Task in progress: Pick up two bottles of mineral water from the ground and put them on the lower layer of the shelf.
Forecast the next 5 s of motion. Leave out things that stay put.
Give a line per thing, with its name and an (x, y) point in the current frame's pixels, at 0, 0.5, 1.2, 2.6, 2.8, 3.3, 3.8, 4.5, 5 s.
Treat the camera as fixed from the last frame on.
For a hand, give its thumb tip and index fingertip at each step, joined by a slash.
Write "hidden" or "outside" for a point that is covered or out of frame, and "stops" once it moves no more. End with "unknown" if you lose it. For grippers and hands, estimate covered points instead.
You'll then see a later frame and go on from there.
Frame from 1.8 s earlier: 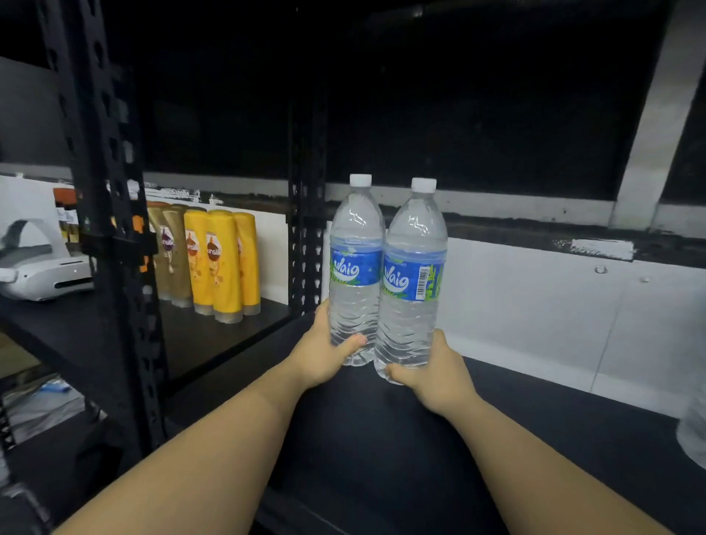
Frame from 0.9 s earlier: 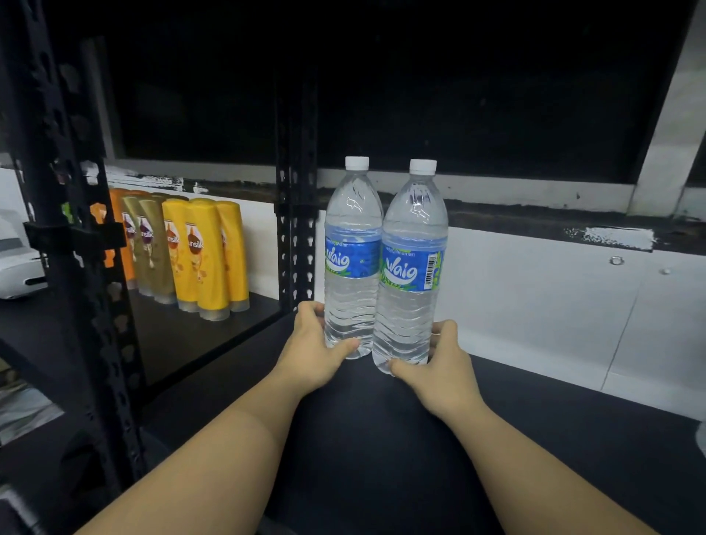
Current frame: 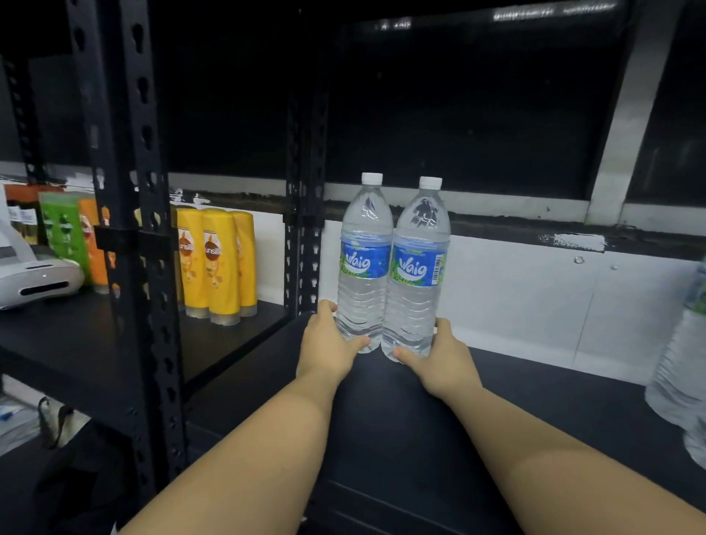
clear water bottle with blue label: (417, 271) (441, 257) stops
clear water bottle with blue label: hidden hidden hidden hidden hidden hidden outside (521, 370) (510, 359)
clear water bottle with blue label: hidden hidden hidden hidden hidden hidden hidden outside (645, 391)
left hand: (367, 340)/(338, 311) (367, 343)/(337, 312) outside/(304, 489) unknown
right hand: (395, 353)/(423, 327) (405, 410)/(432, 381) outside/(356, 531) outside unknown

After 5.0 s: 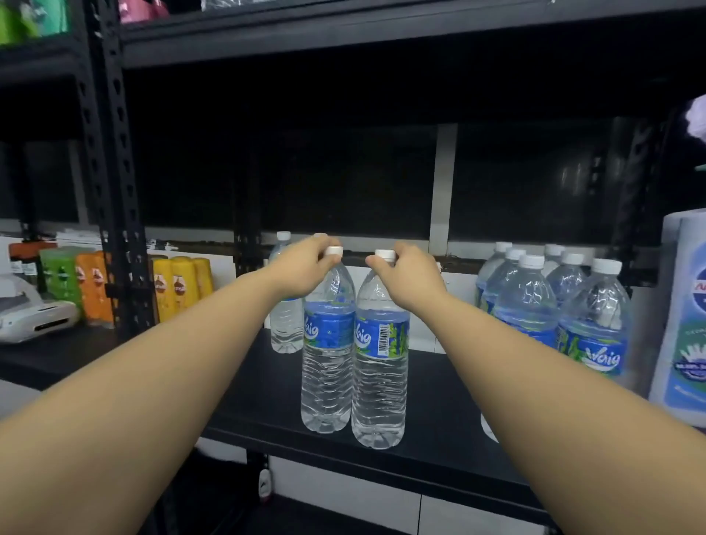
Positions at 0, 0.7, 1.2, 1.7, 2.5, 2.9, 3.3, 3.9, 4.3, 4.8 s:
clear water bottle with blue label: (329, 340) (327, 340) (330, 338) (332, 337) (276, 321) (261, 308) (262, 302) (262, 302) (261, 302) (258, 307)
clear water bottle with blue label: (382, 349) (381, 348) (385, 345) (383, 343) (324, 323) (301, 312) (299, 305) stops
left hand: (338, 253)/(340, 246) (339, 359)/(317, 320) (347, 407)/(319, 358) (349, 412)/(319, 368) (291, 385)/(265, 355) (274, 362)/(248, 345) (275, 352)/(257, 332) (271, 357)/(248, 350) (265, 358)/(248, 351) (231, 403)/(224, 384)
right hand: (370, 254)/(389, 268) (349, 388)/(397, 346) (359, 417)/(398, 379) (356, 429)/(396, 386) (308, 399)/(336, 364) (288, 381)/(314, 354) (284, 371)/(311, 351) (296, 366)/(320, 351) (294, 369)/(318, 355) (250, 403)/(272, 385)

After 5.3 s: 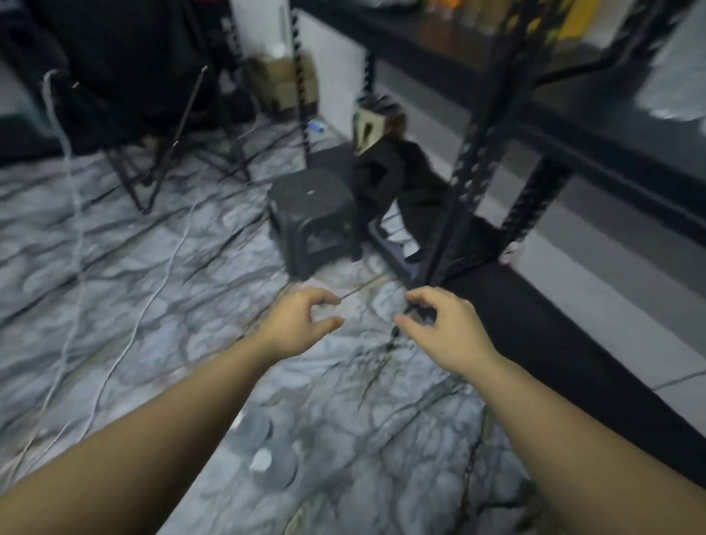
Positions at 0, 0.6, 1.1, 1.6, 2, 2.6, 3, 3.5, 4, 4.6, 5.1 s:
clear water bottle with blue label: (249, 428) (242, 426) (316, 412) (624, 451) hidden hidden outside outside outside outside outside
clear water bottle with blue label: (272, 463) (255, 461) (352, 449) (697, 509) hidden hidden hidden hidden outside outside outside
left hand: (343, 319)/(340, 305) (246, 431)/(238, 415) (329, 402)/(319, 388) (585, 349)/(562, 328) outside unknown
right hand: (395, 320)/(403, 300) (261, 478)/(264, 457) (350, 448)/(360, 438) (654, 410)/(686, 418) unknown

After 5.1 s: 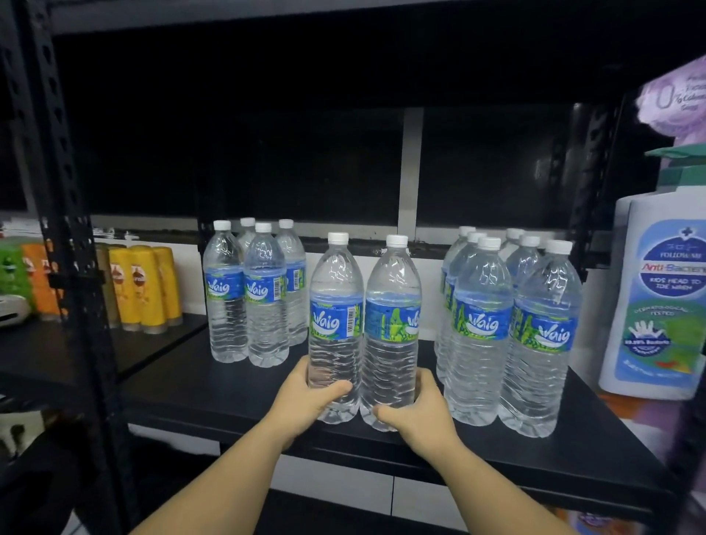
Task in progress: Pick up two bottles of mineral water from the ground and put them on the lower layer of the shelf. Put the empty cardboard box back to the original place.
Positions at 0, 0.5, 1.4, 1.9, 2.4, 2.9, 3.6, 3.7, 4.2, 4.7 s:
clear water bottle with blue label: (335, 328) (336, 327) (337, 327) (319, 323) (232, 316) (188, 307) stops
clear water bottle with blue label: (392, 332) (392, 331) (391, 330) (371, 326) (281, 318) (236, 309) stops
left hand: (349, 390)/(333, 363) (349, 389)/(334, 362) (349, 396)/(326, 362) (330, 390)/(311, 361) (242, 378)/(222, 361) (197, 359)/(175, 349) (196, 358)/(179, 350) (197, 360)/(178, 349) (225, 401)/(204, 385) (373, 456)/(358, 414)
right hand: (374, 415)/(399, 378) (372, 411)/(402, 372) (370, 414)/(399, 372) (353, 408)/(379, 371) (266, 398)/(291, 365) (213, 384)/(253, 354) (228, 376)/(260, 348) (227, 378)/(263, 348) (244, 393)/(274, 373) (417, 467)/(429, 432)

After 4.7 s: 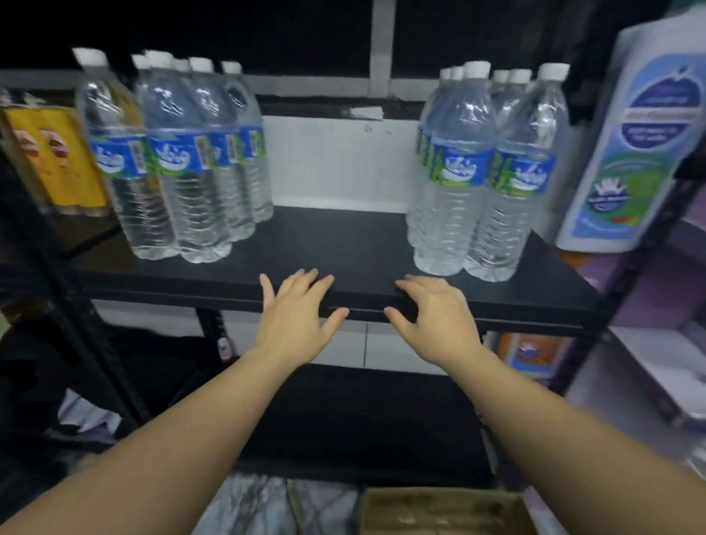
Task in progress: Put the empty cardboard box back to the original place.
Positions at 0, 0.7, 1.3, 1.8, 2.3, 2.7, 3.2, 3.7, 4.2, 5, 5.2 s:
empty brown cardboard box: (443, 514) (443, 514) (443, 514) (443, 514) outside outside outside outside outside outside outside
left hand: (346, 303)/(330, 271) (360, 301)/(339, 282) (374, 343)/(345, 300) outside outside outside outside (316, 529)/(300, 511) (420, 489)/(396, 495) outside outside
right hand: (388, 309)/(399, 282) (402, 305)/(419, 289) (426, 359)/(422, 315) outside/(461, 532) outside outside outside outside outside outside unknown

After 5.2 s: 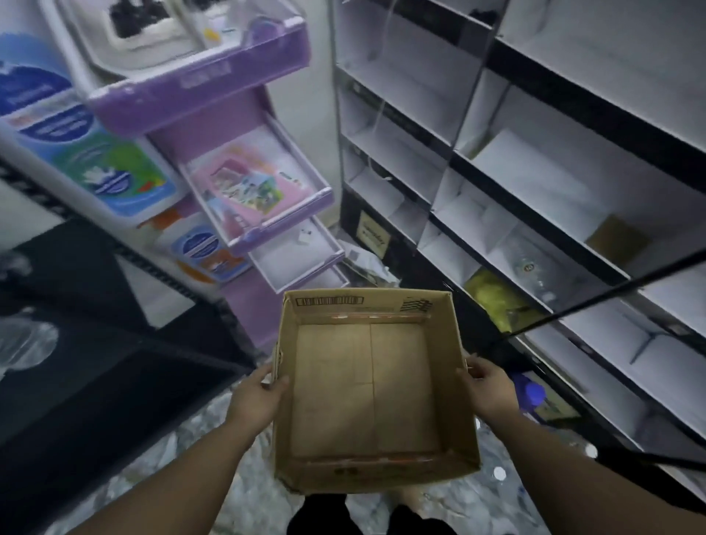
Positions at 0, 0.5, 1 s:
empty brown cardboard box: (373, 388) (391, 335) (398, 327)
left hand: (288, 378)/(284, 370) (328, 330)/(330, 329) (352, 324)/(355, 327)
right hand: (457, 370)/(456, 368) (460, 354)/(455, 353) (445, 344)/(442, 350)

